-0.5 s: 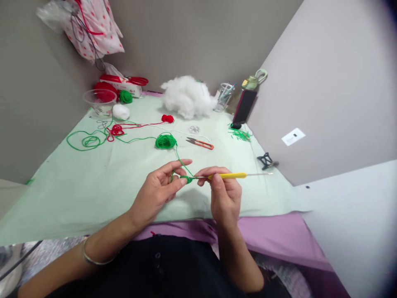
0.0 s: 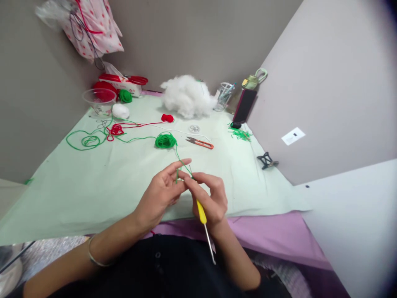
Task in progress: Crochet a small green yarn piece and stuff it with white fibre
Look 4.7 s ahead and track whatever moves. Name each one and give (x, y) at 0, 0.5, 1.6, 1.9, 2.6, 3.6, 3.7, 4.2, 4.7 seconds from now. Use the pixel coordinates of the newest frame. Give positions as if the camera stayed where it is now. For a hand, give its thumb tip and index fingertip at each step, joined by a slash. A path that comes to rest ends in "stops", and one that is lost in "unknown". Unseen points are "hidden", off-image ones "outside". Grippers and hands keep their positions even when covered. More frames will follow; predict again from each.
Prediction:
yellow-handled crochet hook: (202, 212) (222, 187) (231, 187) (206, 207) (231, 179) (229, 184) (224, 180) (227, 175) (225, 173)
left hand: (195, 178)/(192, 160) (194, 176)/(192, 160) (189, 177)/(190, 163) (191, 175)/(193, 163) (189, 173)/(192, 164) (188, 175)/(190, 162) (190, 176)/(191, 160) (186, 172)/(190, 164) (189, 177)/(192, 166)
right hand: (193, 188)/(186, 181) (198, 179)/(189, 174) (209, 182)/(197, 176) (194, 186)/(187, 179) (210, 175)/(201, 172) (208, 178)/(199, 174) (206, 175)/(198, 174) (211, 172)/(202, 171) (214, 172)/(202, 173)

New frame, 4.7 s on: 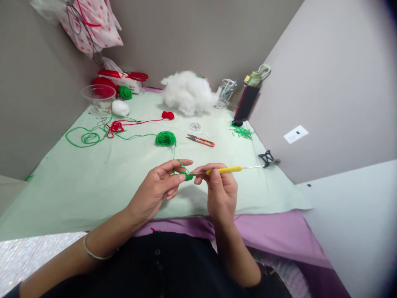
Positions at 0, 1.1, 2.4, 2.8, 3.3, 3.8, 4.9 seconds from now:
yellow-handled crochet hook: (225, 171) (231, 178) (223, 179) (230, 177) (223, 169) (202, 203) (223, 169)
right hand: (214, 169)/(203, 171) (208, 173)/(201, 169) (203, 172)/(193, 170) (210, 172)/(201, 169) (210, 168)/(200, 170) (193, 182)/(185, 175) (210, 167)/(201, 168)

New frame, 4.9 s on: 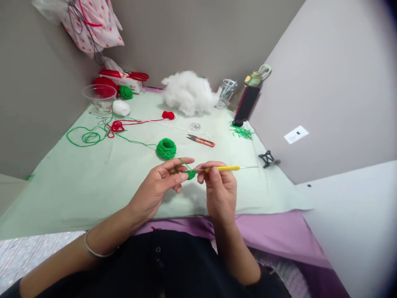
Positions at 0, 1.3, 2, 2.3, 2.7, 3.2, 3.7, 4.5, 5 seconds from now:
yellow-handled crochet hook: (224, 169) (220, 184) (223, 169) (223, 190) (227, 177) (227, 173) (227, 179) (207, 155) (178, 165)
small green crocheted piece: (190, 175) (190, 175) (189, 176) (183, 176) (186, 176) (190, 177) (179, 169) (156, 171) (140, 169)
left hand: (192, 173)/(194, 160) (193, 174)/(193, 157) (189, 173)/(191, 159) (189, 175)/(189, 160) (188, 172)/(190, 156) (190, 175)/(193, 158) (182, 163)/(187, 155) (158, 167)/(168, 159) (138, 153)/(138, 166)
right hand: (211, 166)/(202, 168) (198, 177)/(191, 171) (213, 168)/(202, 169) (198, 182)/(189, 174) (209, 173)/(199, 172) (211, 172)/(200, 172) (200, 169)/(190, 164) (193, 151)/(185, 157) (139, 181)/(138, 153)

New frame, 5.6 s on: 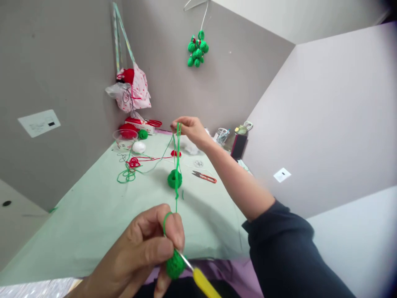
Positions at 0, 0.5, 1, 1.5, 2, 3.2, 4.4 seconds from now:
yellow-handled crochet hook: (208, 288) (193, 214) (213, 201) (219, 201) (224, 203) (232, 209) (229, 217)
small green crocheted piece: (175, 265) (163, 203) (188, 202) (193, 207) (189, 208) stops
green yarn ball with trailing strand: (175, 179) (174, 164) stops
left hand: (172, 239)/(175, 245) (165, 190)/(161, 194) (191, 199)/(190, 194) (195, 205)/(194, 193) (193, 208)/(193, 195) (193, 202)/(195, 195) (193, 202)/(195, 194)
right hand: (171, 119)/(175, 124) (180, 181)/(168, 168) (200, 198)/(193, 194) (207, 200)/(200, 198) (211, 203)/(201, 205) (212, 205)/(206, 202) (208, 210)/(201, 205)

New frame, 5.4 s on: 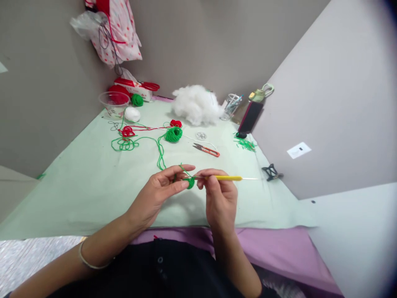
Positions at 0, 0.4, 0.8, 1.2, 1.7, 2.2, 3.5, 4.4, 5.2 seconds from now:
yellow-handled crochet hook: (226, 178) (227, 184) (213, 211) (224, 188) (221, 183) (229, 183) (225, 184) (238, 193) (224, 183)
right hand: (208, 175)/(199, 175) (207, 181)/(197, 180) (196, 189)/(188, 182) (199, 182)/(192, 177) (202, 178)/(196, 177) (210, 180)/(201, 179) (204, 178)/(197, 176) (214, 184)/(205, 180) (205, 178)/(199, 177)

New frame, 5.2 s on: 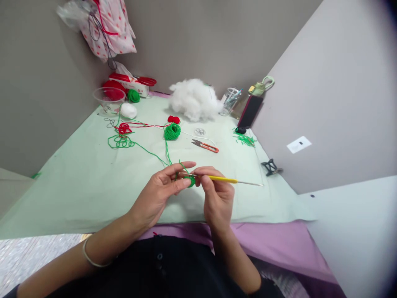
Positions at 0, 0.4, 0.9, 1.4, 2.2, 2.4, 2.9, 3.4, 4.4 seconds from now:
yellow-handled crochet hook: (223, 179) (226, 174) (214, 206) (207, 205) (229, 173) (228, 194) (232, 194) (206, 206) (234, 192)
small green crocheted piece: (191, 180) (188, 181) (189, 184) (189, 183) (189, 181) (185, 179) (184, 175) (186, 176) (191, 179)
right hand: (204, 175)/(197, 174) (214, 172)/(204, 174) (197, 187)/(190, 179) (193, 185)/(187, 179) (215, 173)/(205, 175) (205, 185)/(195, 180) (209, 184)/(201, 178) (196, 185)/(189, 178) (212, 181)/(202, 178)

